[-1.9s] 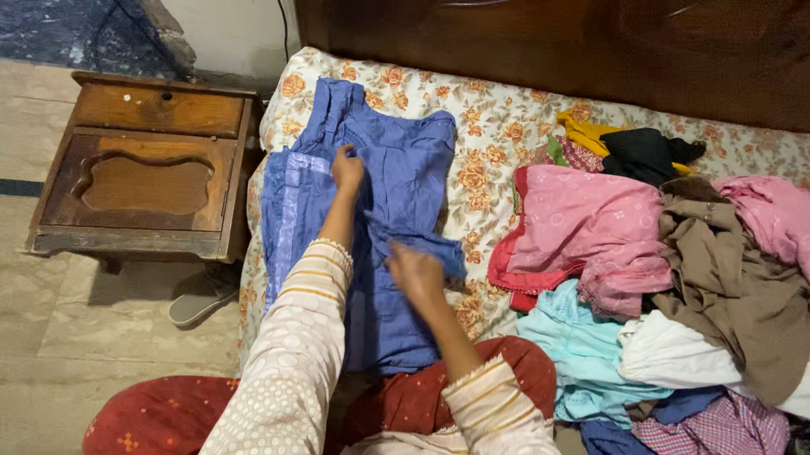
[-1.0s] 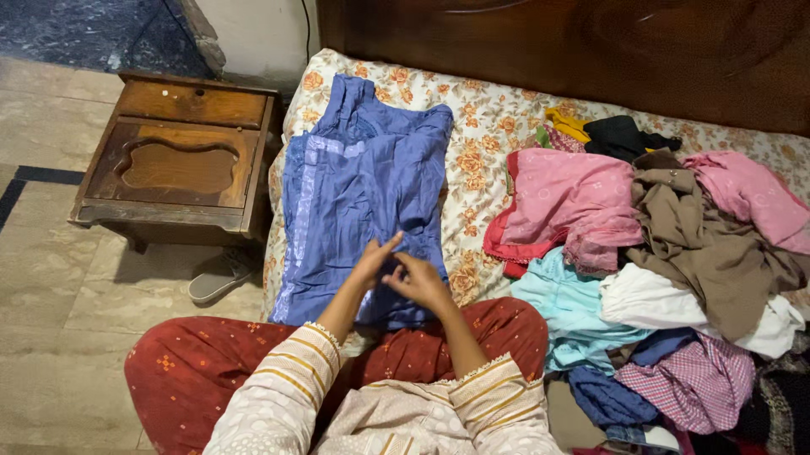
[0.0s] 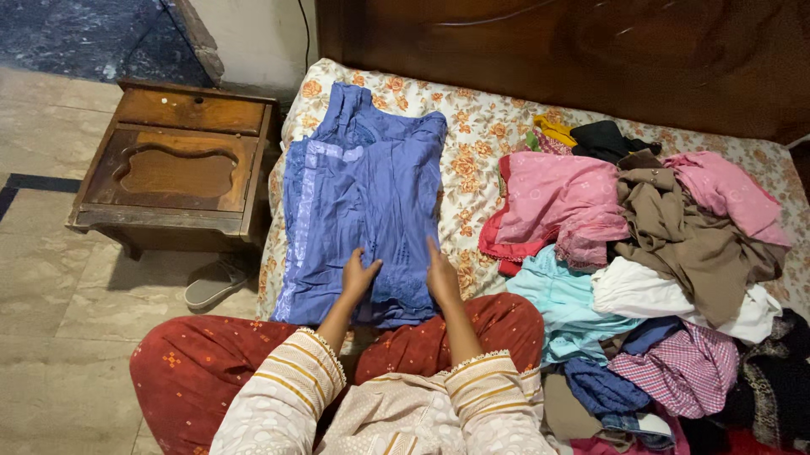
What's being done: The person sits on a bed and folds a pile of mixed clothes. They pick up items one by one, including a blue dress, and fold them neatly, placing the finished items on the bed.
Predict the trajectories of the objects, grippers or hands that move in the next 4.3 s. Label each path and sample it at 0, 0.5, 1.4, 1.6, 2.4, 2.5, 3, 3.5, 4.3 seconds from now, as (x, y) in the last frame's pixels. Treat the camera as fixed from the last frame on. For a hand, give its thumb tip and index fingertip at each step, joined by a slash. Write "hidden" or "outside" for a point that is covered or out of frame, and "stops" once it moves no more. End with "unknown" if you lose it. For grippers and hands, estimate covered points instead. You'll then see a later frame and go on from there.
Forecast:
blue dress: (363, 212) (358, 212) (382, 200) (383, 208) (390, 209) (391, 211) (380, 192) (371, 211) (364, 218)
left hand: (383, 257)/(364, 245) (350, 248)/(335, 236) (369, 207)/(366, 200) (383, 228)/(382, 216) (343, 130)/(342, 122) (344, 125)/(342, 117) (361, 71)/(364, 52) (355, 117)/(361, 107) (337, 204)/(339, 197)
right hand: (431, 267)/(431, 238) (403, 270)/(406, 258) (383, 215)/(374, 216) (386, 211)/(380, 221) (396, 227)/(392, 228) (396, 226)/(392, 229) (387, 218)/(385, 219) (359, 210)/(355, 208) (359, 172)/(364, 162)

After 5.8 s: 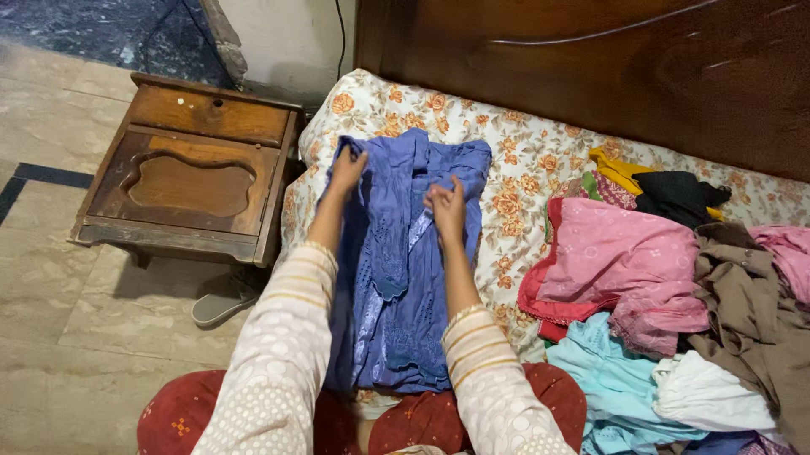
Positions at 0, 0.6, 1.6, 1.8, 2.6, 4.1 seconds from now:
left hand: (371, 140)/(354, 132) (360, 250)/(372, 255) (347, 286)/(326, 279) (344, 296)/(321, 279) (373, 364)/(378, 338) (355, 333)/(349, 325)
right hand: (431, 188)/(443, 177) (387, 253)/(384, 252) (403, 295)/(420, 270) (406, 310)/(418, 273) (398, 363)/(392, 348) (316, 236)/(319, 220)

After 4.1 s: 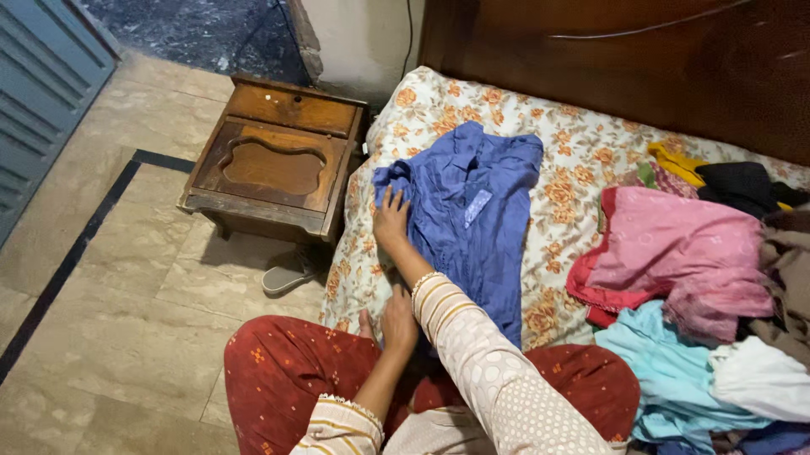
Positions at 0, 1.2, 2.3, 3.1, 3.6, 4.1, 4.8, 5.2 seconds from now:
blue dress: (462, 227) (478, 244) (474, 247) (456, 261) (455, 251) (455, 248) (453, 244) (453, 256)
left hand: (409, 300)/(404, 293) (466, 334)/(468, 302) (436, 351)/(452, 326) (430, 327)/(431, 327) (432, 285)/(415, 262) (424, 274)/(414, 281) (414, 303)/(420, 276) (409, 309)/(421, 297)
right hand: (375, 215)/(378, 201) (465, 200)/(476, 178) (468, 316)/(457, 294) (446, 365)/(441, 329) (435, 283)/(442, 271) (457, 319)/(444, 291) (479, 307)/(464, 279) (488, 330)/(484, 303)

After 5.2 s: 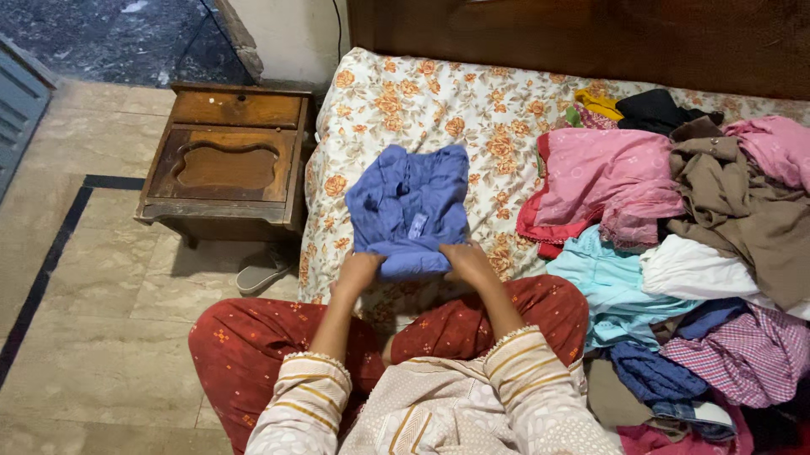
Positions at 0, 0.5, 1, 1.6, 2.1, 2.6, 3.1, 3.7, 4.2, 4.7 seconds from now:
blue dress: (409, 212) (415, 214) (412, 214) (415, 219) (419, 228) (416, 225) (421, 256) (415, 230) stops
left hand: (374, 267)/(385, 255) (373, 222)/(356, 213) (364, 222)/(353, 234) (372, 228)/(359, 238) (386, 240)/(382, 227) (403, 266)/(400, 232) (387, 280)/(400, 256) (413, 231)/(401, 203) (372, 225)/(343, 212) (412, 242)/(391, 212)
right hand: (450, 275)/(443, 252) (456, 219)/(465, 217) (454, 231)/(458, 229) (455, 226)/(468, 239) (452, 244)/(463, 225) (443, 253)/(431, 224) (446, 278)/(440, 252) (426, 236)/(425, 208) (454, 225)/(471, 203) (434, 232)/(449, 207)

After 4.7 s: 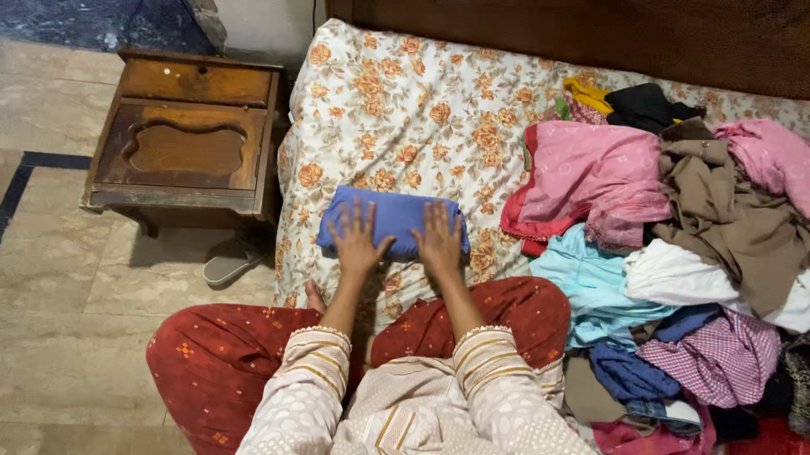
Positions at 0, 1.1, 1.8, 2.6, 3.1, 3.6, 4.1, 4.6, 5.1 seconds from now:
blue dress: (394, 224) (394, 222) (394, 218) (402, 226) (557, 325) outside outside outside outside
left hand: (391, 233)/(369, 201) (353, 230)/(360, 200) (356, 217)/(327, 199) (354, 207)/(365, 212) (524, 276)/(516, 268) outside outside outside outside
right hand: (414, 225)/(431, 198) (437, 238)/(424, 205) (425, 215)/(473, 200) (449, 227)/(451, 217) (613, 383)/(615, 365) outside outside outside outside

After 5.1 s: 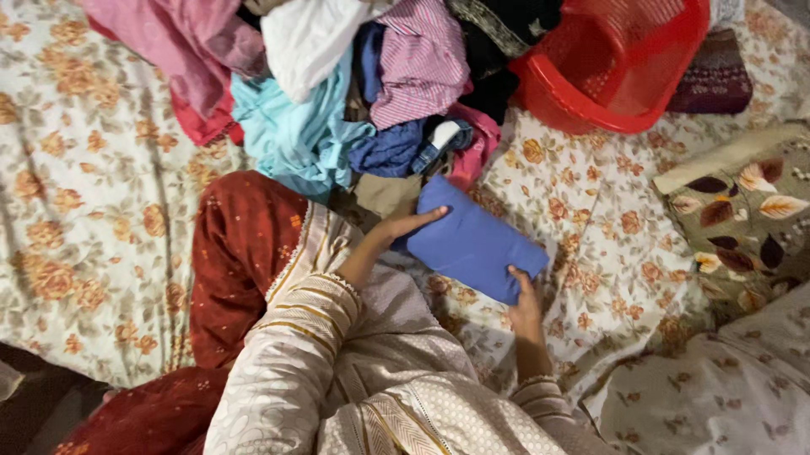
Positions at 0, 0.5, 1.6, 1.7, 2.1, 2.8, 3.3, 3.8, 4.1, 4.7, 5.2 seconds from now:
blue dress: (472, 241) (281, 161) (73, 284) (81, 281) (93, 274) (17, 242) outside outside outside outside outside
left hand: (441, 215)/(434, 205) (211, 176)/(211, 152) (118, 286)/(24, 285) (136, 297)/(53, 276) (103, 307)/(63, 281) (29, 275)/outside outside outside outside outside outside
right hand: (513, 271)/(521, 258) (370, 165)/(377, 137) (126, 278)/(54, 250) (146, 278)/(67, 260) (146, 245)/(83, 247) (84, 204)/(22, 203) outside outside outside outside outside

